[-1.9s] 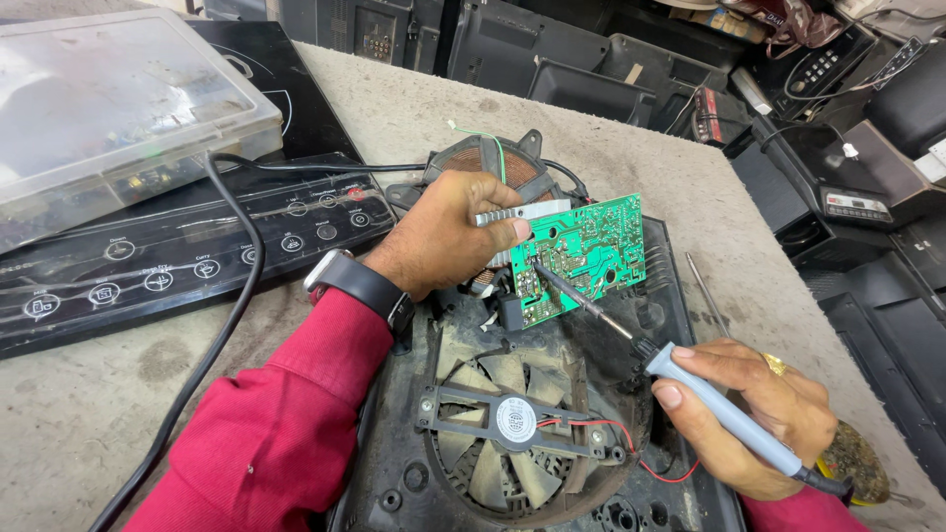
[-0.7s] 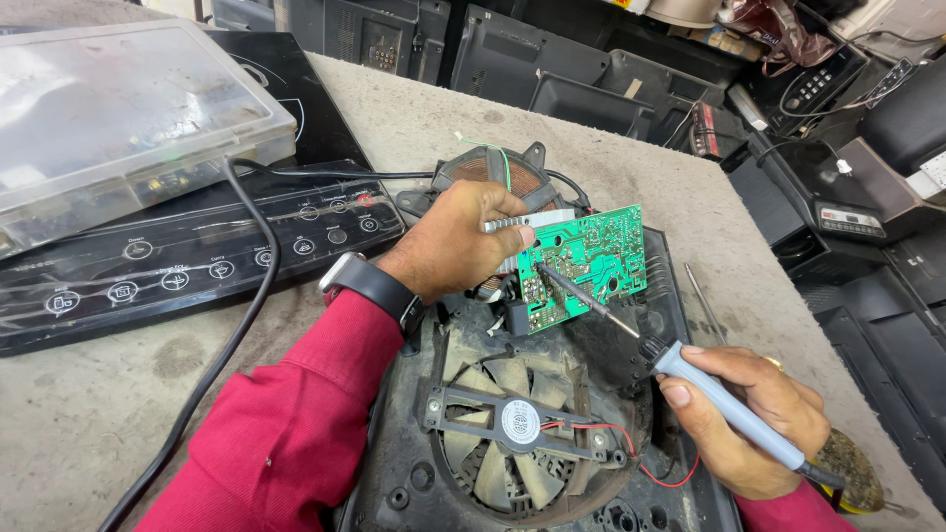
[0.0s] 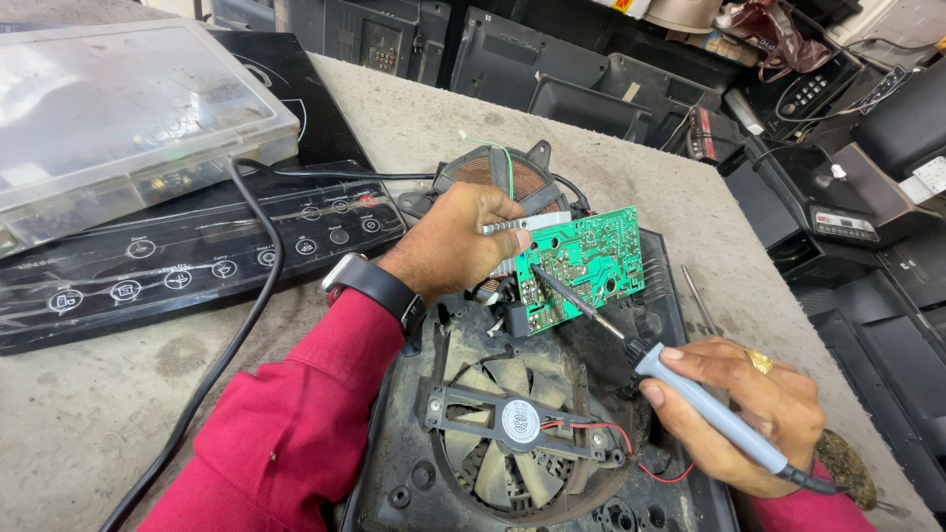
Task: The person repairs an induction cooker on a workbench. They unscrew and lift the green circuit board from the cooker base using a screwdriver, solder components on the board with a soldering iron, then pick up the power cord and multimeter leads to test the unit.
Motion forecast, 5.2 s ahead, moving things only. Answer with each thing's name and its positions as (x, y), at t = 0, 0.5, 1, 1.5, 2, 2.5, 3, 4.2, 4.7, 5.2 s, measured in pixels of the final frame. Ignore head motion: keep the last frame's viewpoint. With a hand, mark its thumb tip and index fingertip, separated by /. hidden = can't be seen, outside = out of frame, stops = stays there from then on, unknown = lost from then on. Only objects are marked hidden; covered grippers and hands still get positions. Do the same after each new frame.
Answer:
green circuit board: (579, 267) (580, 267) (579, 268) (578, 268) (568, 266) (538, 276) stops
soldering iron with a blue-grey handle: (662, 369) (663, 364) (690, 357) (701, 367) (910, 370) outside outside hidden hidden hidden
left hand: (526, 240)/(523, 218) (527, 240)/(526, 225) (527, 242)/(527, 224) (525, 241)/(527, 230) (515, 233)/(522, 202) (573, 427)/(579, 396) outside outside outside outside
right hand: (655, 378)/(677, 349) (659, 378)/(680, 346) (689, 368)/(708, 341) (709, 374)/(715, 356) outside/(945, 372) outside outside unknown

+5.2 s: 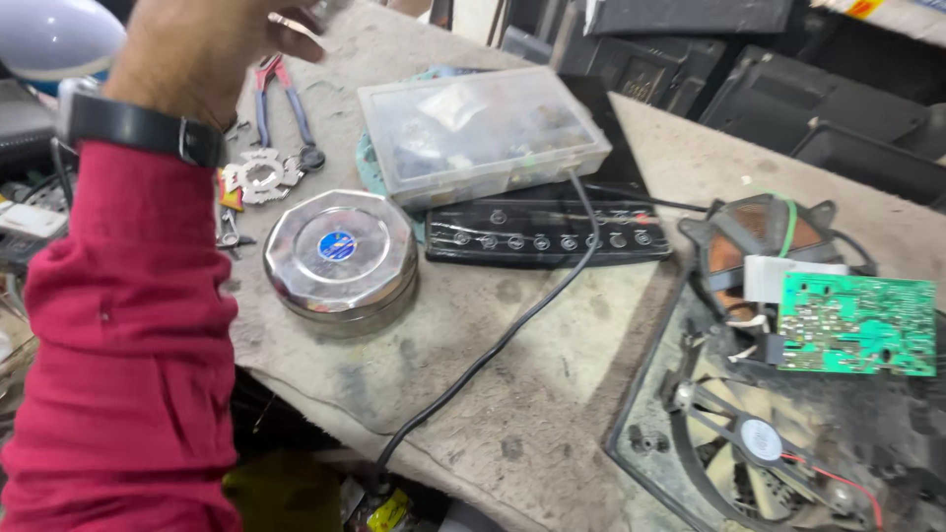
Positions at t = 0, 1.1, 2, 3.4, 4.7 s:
left hand: outside outside (789, 287)/(780, 277) (758, 307)/(742, 307) (767, 300)/(755, 296)
right hand: (844, 419)/(912, 369) outside outside outside outside

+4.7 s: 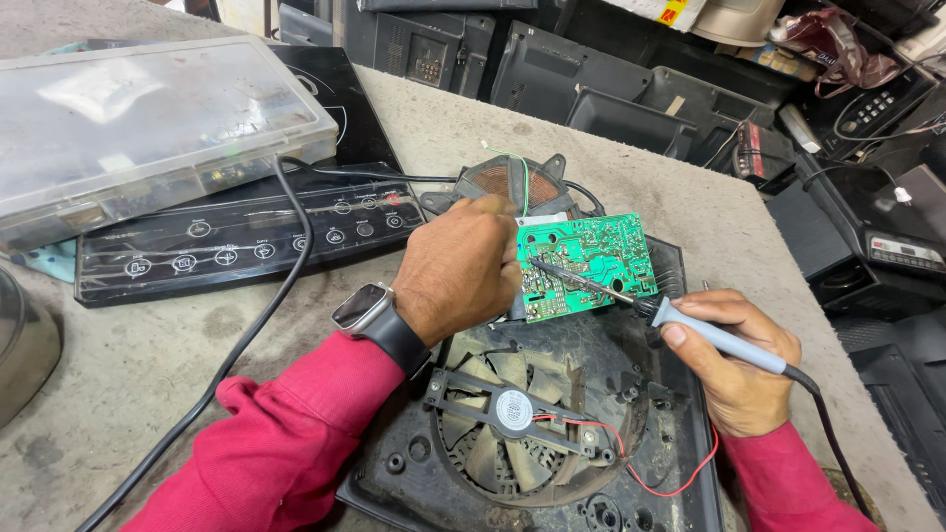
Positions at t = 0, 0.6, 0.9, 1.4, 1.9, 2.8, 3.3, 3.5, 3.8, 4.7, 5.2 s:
soldering iron with a blue-grey handle: (673, 315) (671, 318) (663, 333) (663, 331) (665, 331) (672, 325) (672, 326) (670, 326) (673, 325) (672, 312) (723, 298)
left hand: (505, 262)/(496, 260) (508, 262)/(508, 247) (511, 264)/(505, 255) (517, 263)/(508, 253) (512, 247)/(504, 247) (501, 259)/(496, 253) (501, 258)/(496, 250) (499, 258)/(488, 259) (498, 259)/(491, 259) (501, 260)/(494, 258) (538, 225)/(522, 223)
right hand: (672, 332)/(685, 313) (668, 333)/(684, 314) (657, 344)/(678, 325) (657, 342)/(678, 325) (660, 342)/(680, 324) (673, 338)/(690, 326) (672, 339)/(690, 325) (670, 340)/(687, 326) (673, 338)/(691, 323) (675, 328)/(685, 308) (770, 340)/(752, 298)

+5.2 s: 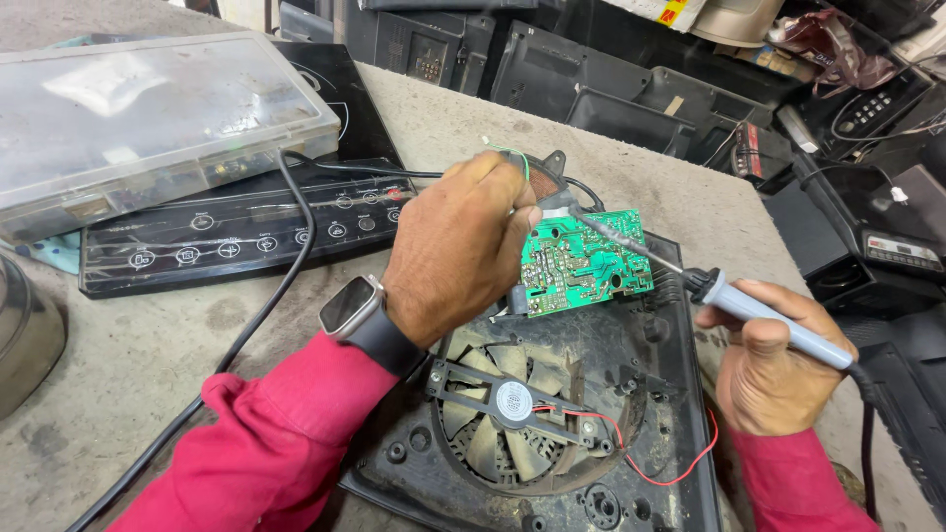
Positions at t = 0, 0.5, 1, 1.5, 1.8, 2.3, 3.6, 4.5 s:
soldering iron with a blue-grey handle: (721, 293) (679, 309) (691, 303) (735, 270) (739, 298) (698, 310) (683, 308) (685, 311)
left hand: (538, 219)/(523, 217) (629, 362)/(610, 366) (623, 372)/(609, 370) (546, 281)/(529, 273) (509, 254)/(500, 248) (503, 256)/(489, 256) stops
right hand: (767, 333)/(749, 293) (643, 380)/(687, 320) (638, 379)/(695, 316) (684, 350)/(739, 279) (797, 325)/(762, 291) (746, 316)/(713, 303) (713, 323)/(699, 299) (711, 330)/(695, 311)

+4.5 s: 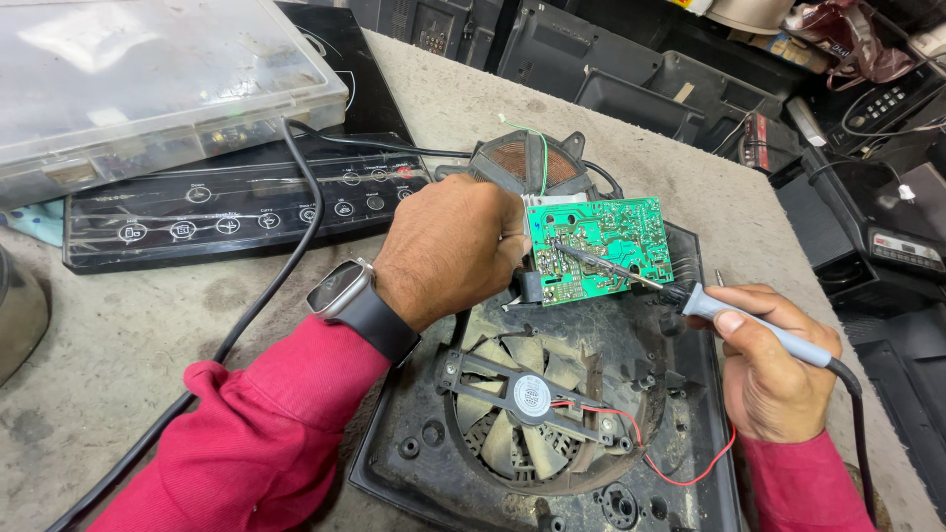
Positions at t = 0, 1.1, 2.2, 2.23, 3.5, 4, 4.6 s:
left hand: (515, 240)/(508, 241) (527, 242)/(520, 233) (522, 238)/(511, 231) (522, 239)/(510, 231) (535, 242)/(532, 231) stops

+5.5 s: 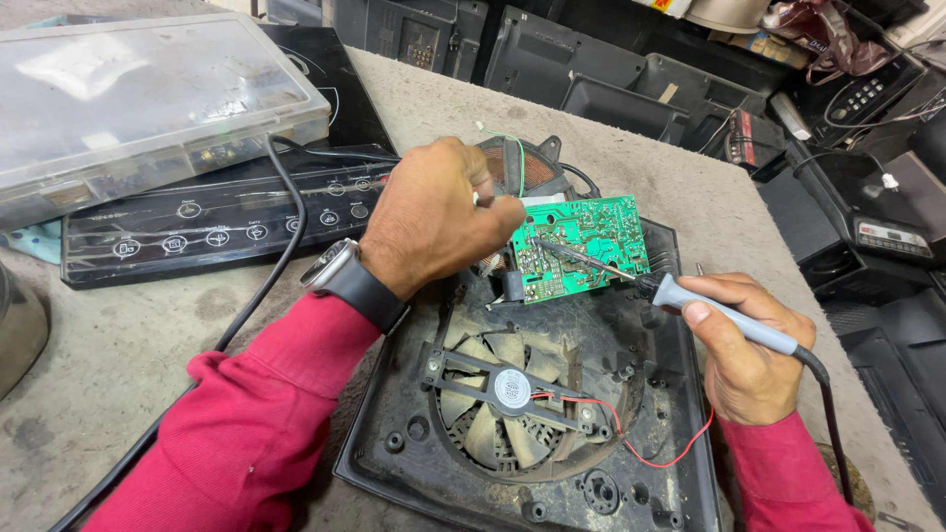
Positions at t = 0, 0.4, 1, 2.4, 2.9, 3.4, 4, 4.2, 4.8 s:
soldering iron with a blue-grey handle: (671, 293) (704, 287) (685, 295) stops
red and white pack of solder wire: (476, 198) (483, 197) (512, 216) hidden hidden hidden hidden hidden hidden
left hand: (501, 203)/(474, 205) (504, 187)/(484, 190) (519, 222)/(515, 218) (509, 241)/(500, 227) (509, 244)/(502, 229) stops
right hand: (697, 310)/(690, 287) (733, 306)/(723, 285) (712, 312)/(703, 294) (712, 312)/(698, 293) (713, 313)/(698, 297) stops

